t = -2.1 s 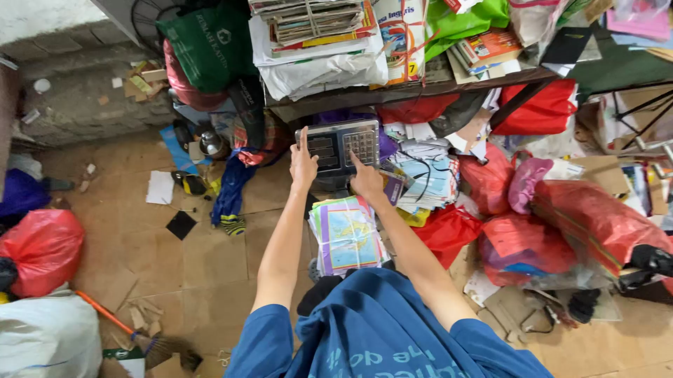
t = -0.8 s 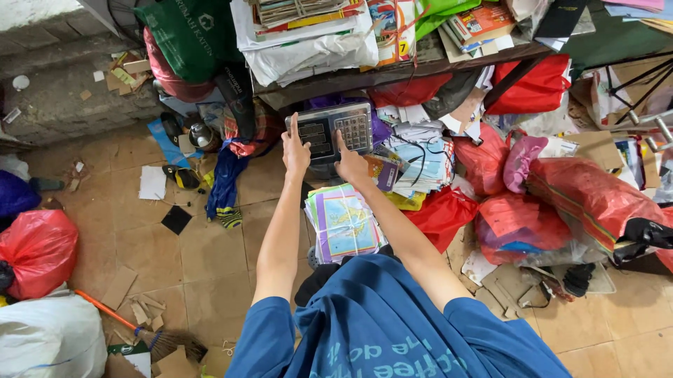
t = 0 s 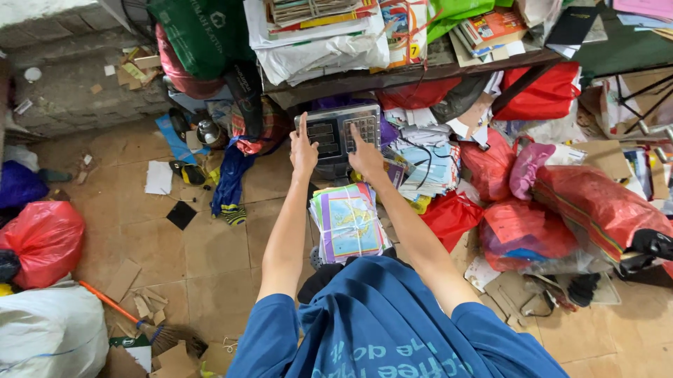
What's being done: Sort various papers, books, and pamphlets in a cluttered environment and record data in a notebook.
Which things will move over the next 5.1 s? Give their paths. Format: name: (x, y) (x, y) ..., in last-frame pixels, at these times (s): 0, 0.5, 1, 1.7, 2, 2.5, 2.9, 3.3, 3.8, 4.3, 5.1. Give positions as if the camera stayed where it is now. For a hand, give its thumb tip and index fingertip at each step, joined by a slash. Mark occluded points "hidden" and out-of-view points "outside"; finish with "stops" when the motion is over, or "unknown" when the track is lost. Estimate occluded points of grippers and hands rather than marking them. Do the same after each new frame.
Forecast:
left hand: (313, 145)/(303, 112) (312, 146)/(302, 114) (312, 146)/(301, 114) (311, 143)/(302, 111) (311, 144)/(301, 111) (311, 144)/(302, 112) (310, 143)/(301, 110) (310, 146)/(300, 115) (310, 147)/(297, 113) (316, 274)/(311, 263) (375, 257)/(371, 247)
right hand: (352, 155)/(354, 122) (354, 158)/(356, 125) (354, 163)/(357, 128) (359, 162)/(361, 128) (360, 165)/(364, 130) (364, 169)/(363, 135) (358, 170)/(367, 135) (364, 164)/(369, 134) (366, 169)/(368, 140) (479, 245)/(471, 235) (488, 235)/(487, 229)

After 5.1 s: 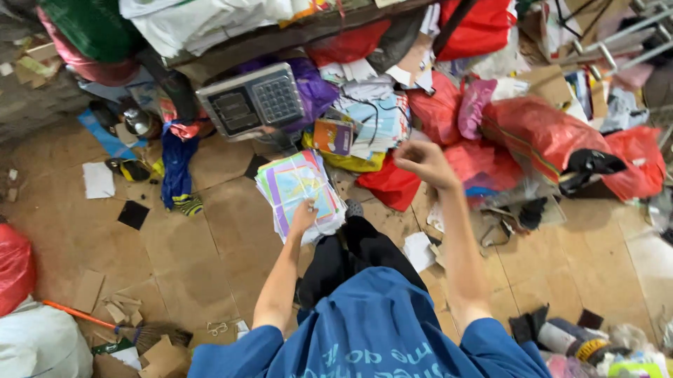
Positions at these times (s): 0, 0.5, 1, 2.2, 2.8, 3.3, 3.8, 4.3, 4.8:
black-covered notebook: hidden hidden hidden hidden outside (445, 18) (306, 143) (268, 156) (256, 145)
left hand: (319, 207)/(315, 197) (351, 196)/(345, 188) (379, 190)/(373, 181) (337, 189)/(332, 183) (335, 193)/(331, 184) (351, 171)/(347, 166) (302, 148)/(285, 138) (266, 156)/(254, 148) (241, 165)/(242, 144)
right hand: (398, 163)/(398, 157) (397, 172)/(397, 172) (420, 170)/(420, 168) (438, 22)/(446, 20) outside (452, 31)/(459, 31) (325, 159)/(331, 151) (278, 182)/(284, 166) (272, 157)/(275, 133)

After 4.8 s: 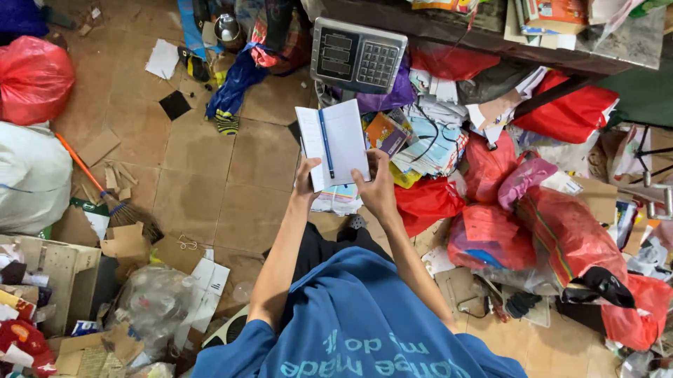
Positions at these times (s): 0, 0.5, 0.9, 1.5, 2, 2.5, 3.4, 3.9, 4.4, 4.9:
black-covered notebook: (332, 145) (332, 129) (335, 134) (341, 138) (343, 135) (355, 128) (343, 135) stops
blue pencil: (326, 142) (319, 106) (332, 114) (351, 134) (354, 117) (369, 151) (374, 163) (378, 162) (376, 165) (374, 170)
left hand: (318, 160)/(325, 140) (312, 151)/(326, 138) (305, 151)/(323, 145) (321, 158)/(320, 124) (331, 153)/(330, 118) (331, 140)/(328, 120) (319, 149)/(322, 123) stops
right hand: (353, 171)/(367, 151) (321, 130)/(320, 115) (323, 111)/(330, 99) (355, 111)/(346, 99) (331, 90)/(343, 82) (323, 131)/(334, 129) (311, 138)/(326, 142) stops

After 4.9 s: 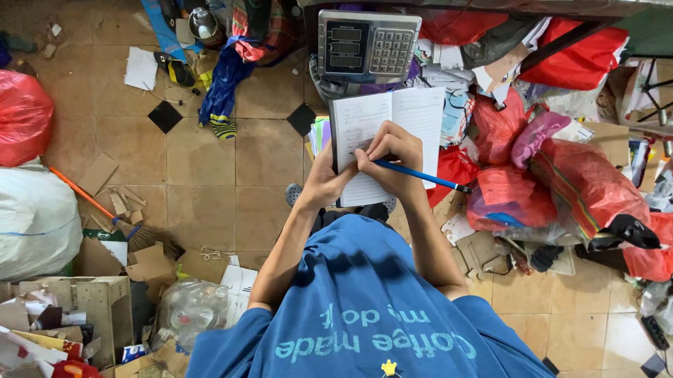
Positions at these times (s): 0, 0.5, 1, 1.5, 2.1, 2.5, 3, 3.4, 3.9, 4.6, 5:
blue pencil: (415, 173) (419, 177) (426, 181) (438, 181) (434, 182) (436, 180) (433, 181) (442, 175) stops
left hand: (361, 164)/(360, 133) (362, 165)/(361, 137) (364, 167)/(364, 139) (361, 165)/(360, 137) (369, 165)/(363, 142) (370, 166)/(364, 143) (369, 164)/(365, 141) (369, 164)/(365, 139) (367, 163)/(364, 137) (366, 164)/(359, 137) (362, 165)/(346, 128)
right hand: (357, 152)/(374, 159) (361, 152)/(379, 161) (368, 152)/(384, 161) (377, 152)/(394, 160) (372, 156)/(391, 163) (374, 155)/(392, 163) (373, 154)/(392, 164) (379, 151)/(398, 160) (373, 152)/(392, 161) (384, 147)/(402, 160) (385, 146)/(403, 160)

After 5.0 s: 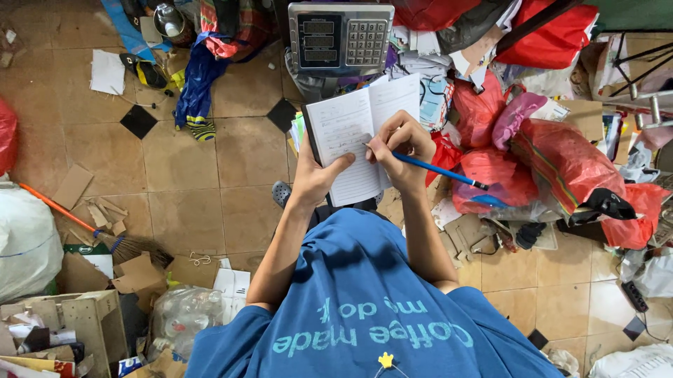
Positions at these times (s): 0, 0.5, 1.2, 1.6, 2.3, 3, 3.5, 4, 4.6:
black-covered notebook: (364, 139) (367, 142) (348, 142) (327, 137) (356, 132) (362, 130) stops
blue pencil: (429, 166) (423, 175) (408, 171) (387, 175) (427, 166) (430, 152) (429, 153) (426, 150) (439, 154)
left hand: (352, 158)/(333, 120) (353, 158)/(337, 122) (346, 162)/(332, 132) (322, 157)/(315, 132) (356, 153)/(352, 130) (365, 145)/(359, 126) stops
right hand: (374, 137)/(393, 151) (362, 150)/(380, 157) (347, 151)/(366, 157) (326, 146)/(345, 156) (363, 139)/(382, 149) (368, 132)/(390, 140) stops

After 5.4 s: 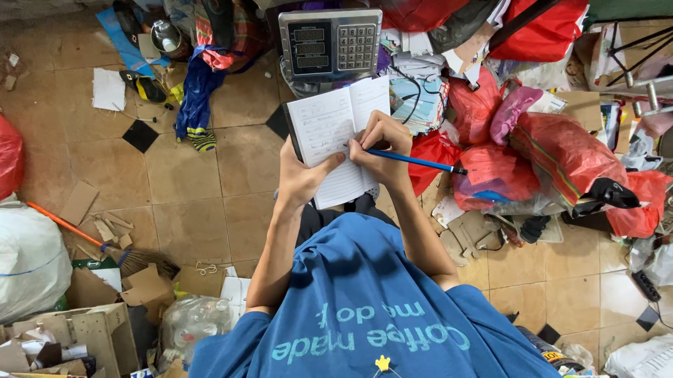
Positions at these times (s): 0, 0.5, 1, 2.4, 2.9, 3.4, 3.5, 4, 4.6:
black-covered notebook: (341, 141) (339, 140) (337, 142) (350, 139) (361, 112) (356, 105) (353, 103) (333, 98) (335, 102)
blue pencil: (410, 160) (414, 154) (417, 151) (431, 131) (430, 128) (422, 126) (420, 126) (420, 163) (381, 138)
left hand: (344, 157)/(329, 130) (344, 157)/(328, 130) (345, 156)/(328, 128) (329, 150)/(318, 116) (343, 165)/(330, 139) (345, 124)/(339, 114) (343, 121)/(340, 109) (327, 119)/(318, 109) (331, 127)/(327, 114)
right hand: (351, 140)/(369, 147) (354, 140)/(372, 147) (357, 139)/(377, 146) (381, 120)/(418, 103) (388, 99)/(430, 99) (383, 98)/(424, 93) (381, 95)/(424, 93) (398, 109)/(398, 103) (335, 110)/(350, 115)

